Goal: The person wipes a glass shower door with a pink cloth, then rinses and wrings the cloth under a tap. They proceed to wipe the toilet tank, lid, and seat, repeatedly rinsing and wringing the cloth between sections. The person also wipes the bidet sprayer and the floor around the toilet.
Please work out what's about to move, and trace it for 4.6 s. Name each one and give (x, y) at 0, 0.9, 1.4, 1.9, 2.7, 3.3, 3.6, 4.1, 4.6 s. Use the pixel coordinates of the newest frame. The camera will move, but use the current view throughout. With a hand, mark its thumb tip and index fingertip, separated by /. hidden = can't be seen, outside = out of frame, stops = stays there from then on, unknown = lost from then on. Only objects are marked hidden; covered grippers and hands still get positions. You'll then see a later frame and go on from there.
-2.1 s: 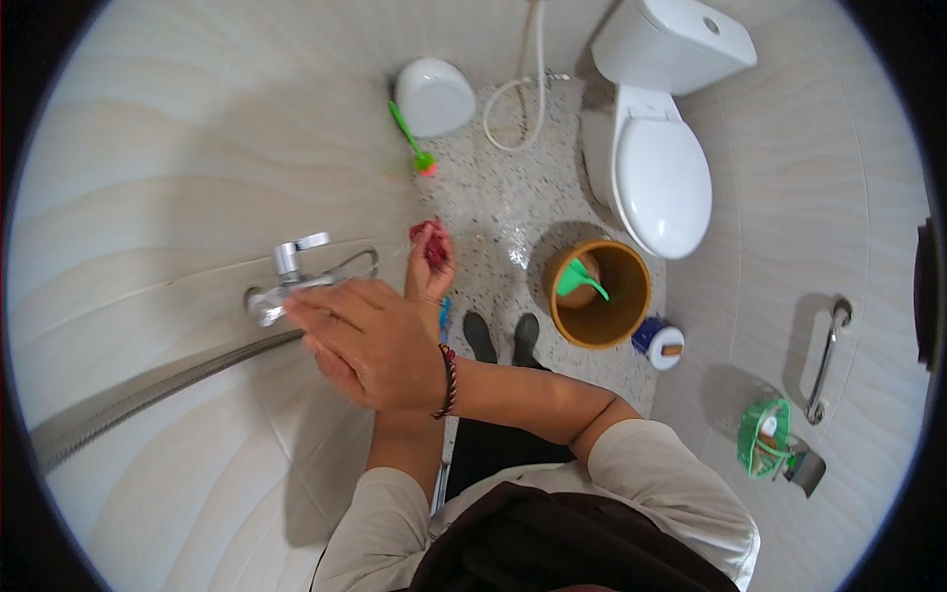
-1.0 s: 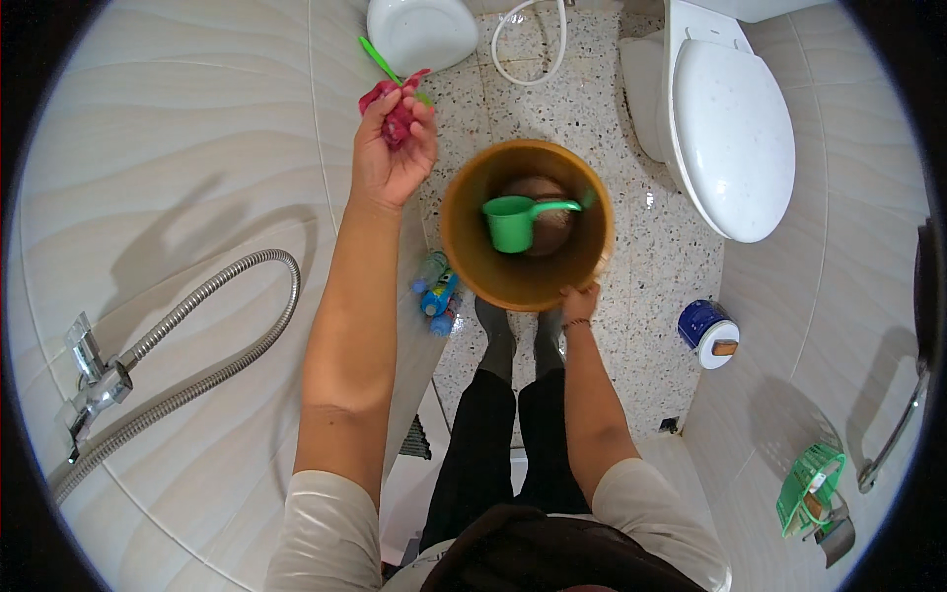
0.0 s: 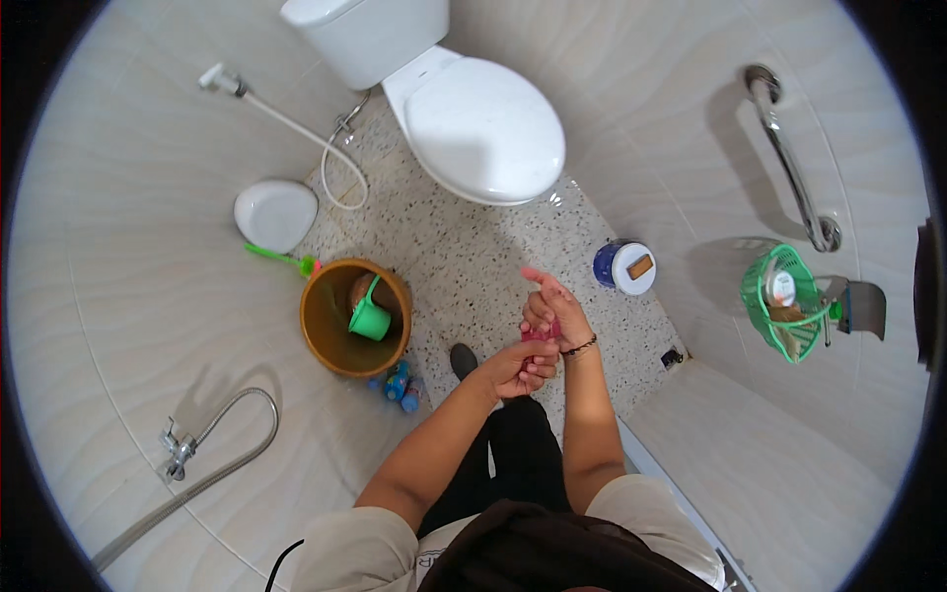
pink cloth: (539, 334) (701, 382) (674, 343) (650, 312) (588, 263) (571, 235) (583, 230) (576, 174) (447, 201)
white-framed glass door: (681, 511) (681, 511) (681, 511) (681, 511) outside hidden hidden hidden hidden
left hand: (545, 345)/(547, 346) (712, 372)/(708, 382) (668, 384)/(666, 379) (641, 334)/(632, 314) (584, 294)/(574, 290) (565, 271)/(553, 261) (579, 268)/(563, 257) (587, 235)/(566, 228) (474, 210)/(457, 207)
right hand: (547, 282)/(525, 270) (739, 338)/(736, 328) (704, 331)/(687, 348) (714, 434)/(719, 432) (659, 523)/(674, 519) (548, 525)/(565, 516) (543, 492)/(559, 489) (574, 152)/(561, 125) (517, 173)/(518, 180)

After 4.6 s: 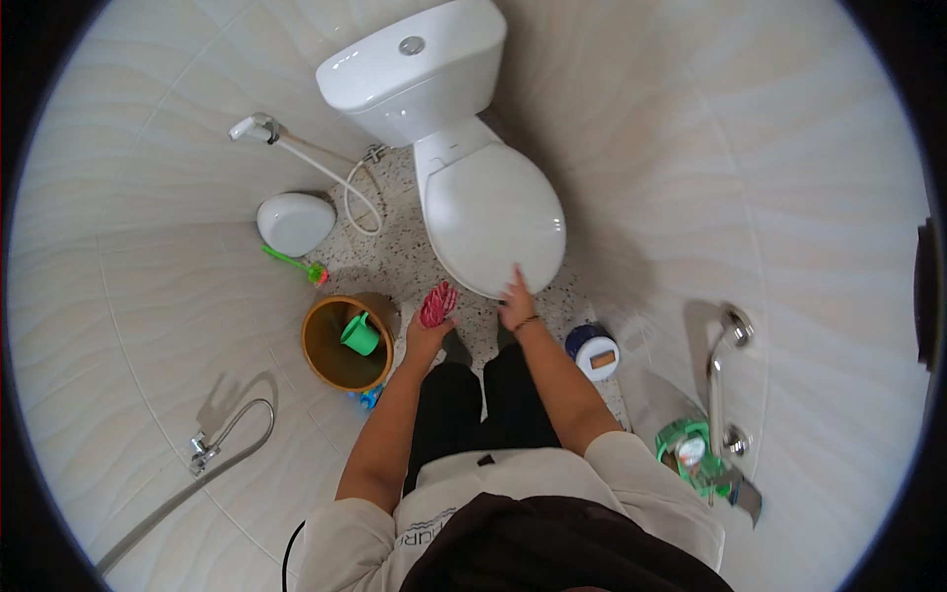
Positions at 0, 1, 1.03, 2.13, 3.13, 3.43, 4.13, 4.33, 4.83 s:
pink cloth: (438, 305) (442, 317) (444, 317) (423, 305) (400, 141) (386, 32) (421, 59) (491, 31) (485, 64)
white toilet lid: (494, 219) (489, 193) (486, 183) (444, 109) (407, 91) (403, 107) (458, 113) (446, 127) (463, 155)
white toilet seat: hidden hidden hidden (443, 119) (412, 103) (409, 117) hidden hidden hidden
left hand: (457, 320)/(445, 311) (450, 330)/(444, 328) (452, 329)/(446, 326) (435, 318)/(427, 310) (392, 176)/(386, 144) (364, 159)/(359, 137) (401, 160)/(401, 131) (409, 172)/(408, 140) (427, 231)/(430, 200)
right hand: (508, 277)/(510, 275) (546, 209)/(550, 214) (539, 187)/(542, 192) (456, 45)/(463, 61) (421, 135)/(411, 129) (386, 41)/(386, 36) (420, 82)/(419, 57) (468, 60)/(476, 35) (514, 50)/(506, 57)

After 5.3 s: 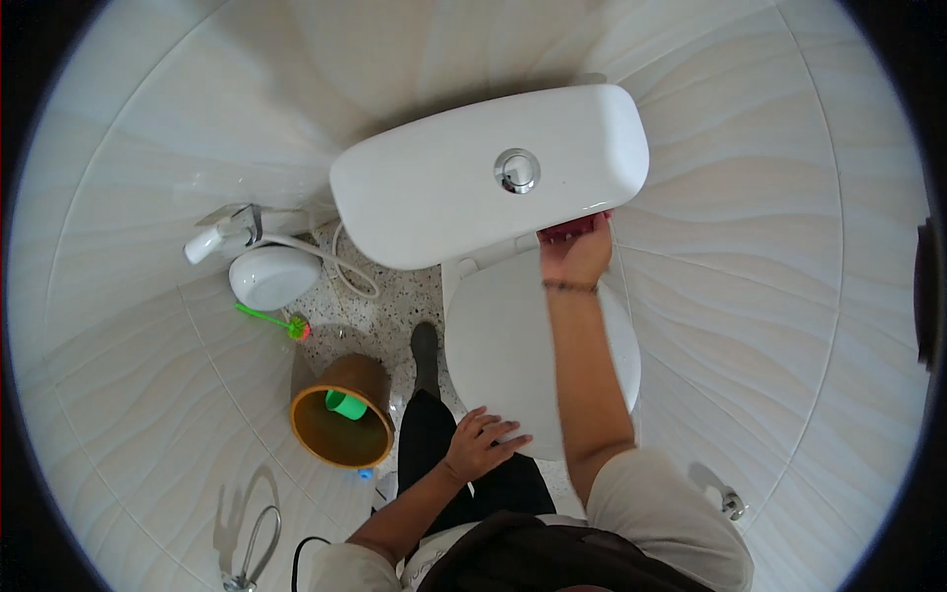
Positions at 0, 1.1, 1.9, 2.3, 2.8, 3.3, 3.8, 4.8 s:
pink cloth: (567, 229) (375, 229) (494, 255) (456, 296) (445, 356) (533, 420) (541, 263) (619, 299)
left hand: (512, 449)/(525, 440) (537, 450)/(554, 431) (536, 452)/(550, 441) (533, 450)/(550, 438) (528, 447)/(545, 435) (519, 438)/(501, 434) (523, 444)/(490, 427) (506, 445)/(519, 422)
right hand: (593, 210)/(574, 198) (405, 231)/(386, 212) (498, 253)/(497, 247) (465, 302)/(464, 291) (457, 367)/(457, 352) (547, 455)/(534, 430) (527, 291)/(537, 267) (611, 314)/(617, 295)

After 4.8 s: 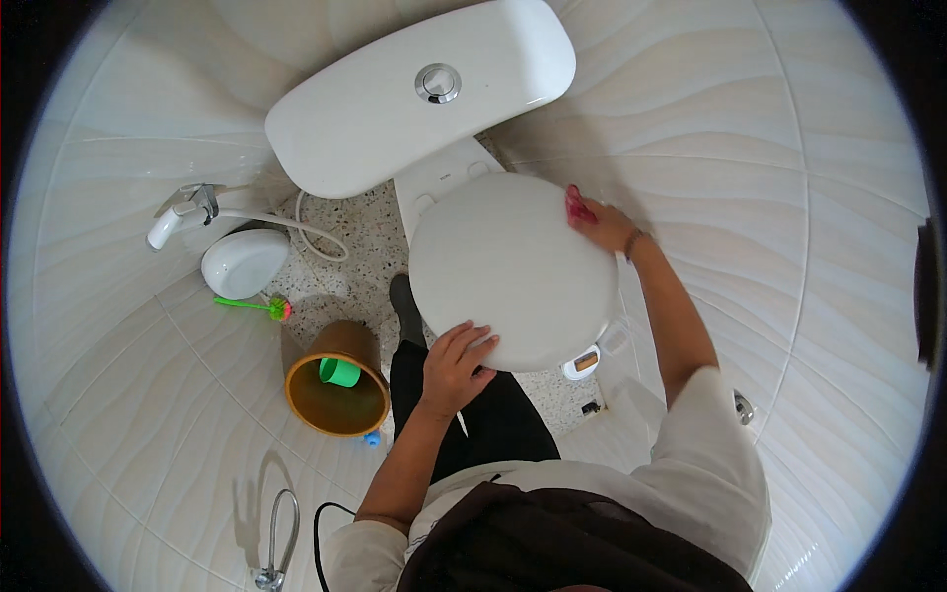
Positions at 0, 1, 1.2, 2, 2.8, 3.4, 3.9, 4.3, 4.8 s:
pink cloth: (577, 207) (499, 159) (572, 112) (575, 188) (511, 124) (552, 124) (465, 169) (471, 179) (400, 223)
white toilet lid: (513, 271) (469, 175) (459, 155) (461, 166) stops
white toilet seat: hidden (484, 202) (470, 181) (485, 189) (522, 275) (506, 271) (504, 277) (493, 271) (508, 279)
left hand: (487, 368)/(494, 340) (397, 245)/(384, 222) (387, 222)/(373, 206) (406, 233)/(396, 222) (508, 360)/(512, 346) (517, 370)/(523, 356) (522, 371)/(529, 350) (530, 374)/(539, 359) (518, 363)/(527, 349)
right hand: (571, 222)/(576, 205) (505, 192)/(516, 154) (557, 127)/(576, 110) (603, 188)/(591, 172) (521, 127)/(527, 116) (537, 131)/(544, 122) (459, 180)/(477, 157) (508, 171)/(521, 162) (399, 233)/(400, 202)

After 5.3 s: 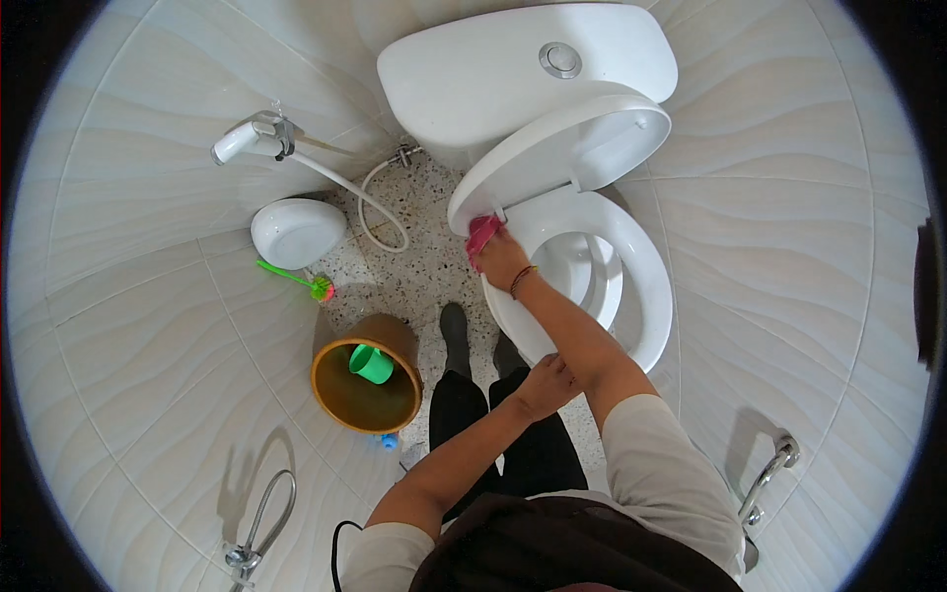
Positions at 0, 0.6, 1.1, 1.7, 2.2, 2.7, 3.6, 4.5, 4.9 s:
pink cloth: (482, 237) (488, 255) (536, 331) (615, 218) (646, 248) (636, 309) (513, 182) (599, 181) (620, 141)
white toilet seat: (576, 286) (578, 282) (589, 286) (584, 289) (590, 287) (609, 233) (583, 166) (573, 169) (573, 169)
left hand: (576, 387)/(586, 372) (579, 385)/(582, 378) (573, 383)/(571, 379) (572, 389)/(584, 374) (571, 385)/(583, 373) (535, 288)/(550, 265) (432, 236)/(449, 208) (432, 312)/(443, 300) (442, 295)/(455, 281)
right hand: (482, 258)/(480, 249) (503, 272)/(498, 266) (557, 361)/(549, 349) (607, 251)/(602, 249) (639, 272)/(634, 264) (668, 325)/(674, 307) (477, 213)/(490, 196) (610, 173)/(606, 171) (602, 164)/(611, 156)

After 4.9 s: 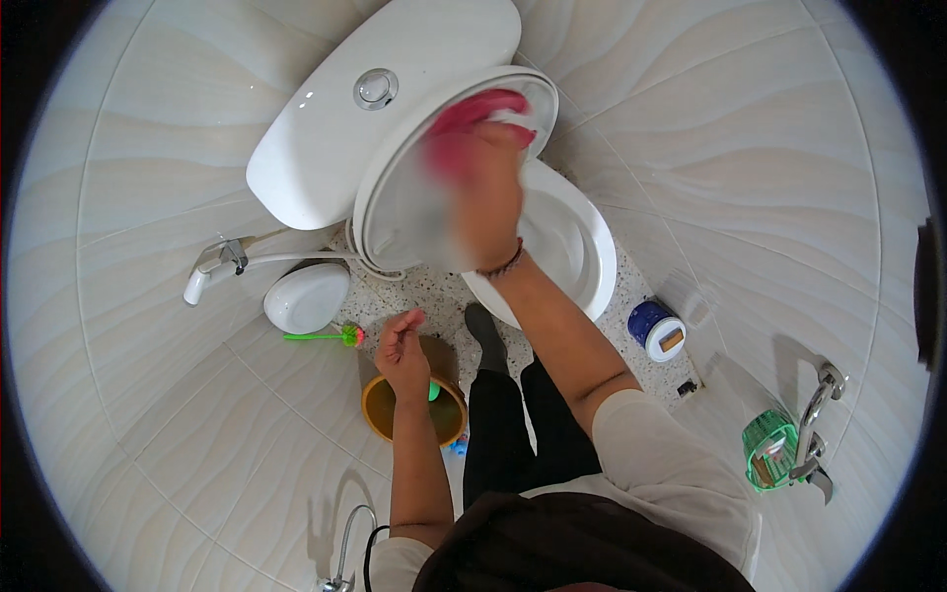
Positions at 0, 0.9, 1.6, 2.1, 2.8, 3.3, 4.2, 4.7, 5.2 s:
pink cloth: (471, 130) (574, 317) (560, 357) (600, 365) (618, 354) (642, 362) (689, 555) hidden hidden
white toilet lid: (448, 160) (448, 160) (536, 233) (549, 253) (540, 246) stops
left hand: (411, 328)/(414, 314) (418, 300)/(390, 284) (497, 334)/(504, 308) (577, 344)/(598, 330) (568, 327)/(588, 315) (597, 364)/(591, 356) (688, 565)/(694, 559) (692, 507)/(690, 501) (689, 482)/(690, 470)
right hand: (463, 165)/(468, 151) (563, 321)/(570, 315) (585, 332)/(552, 332) (607, 343)/(600, 336) (624, 353)/(622, 343) (635, 379)/(645, 369) (714, 546)/(721, 532) (725, 491)/(712, 501) (717, 463)/(708, 462)

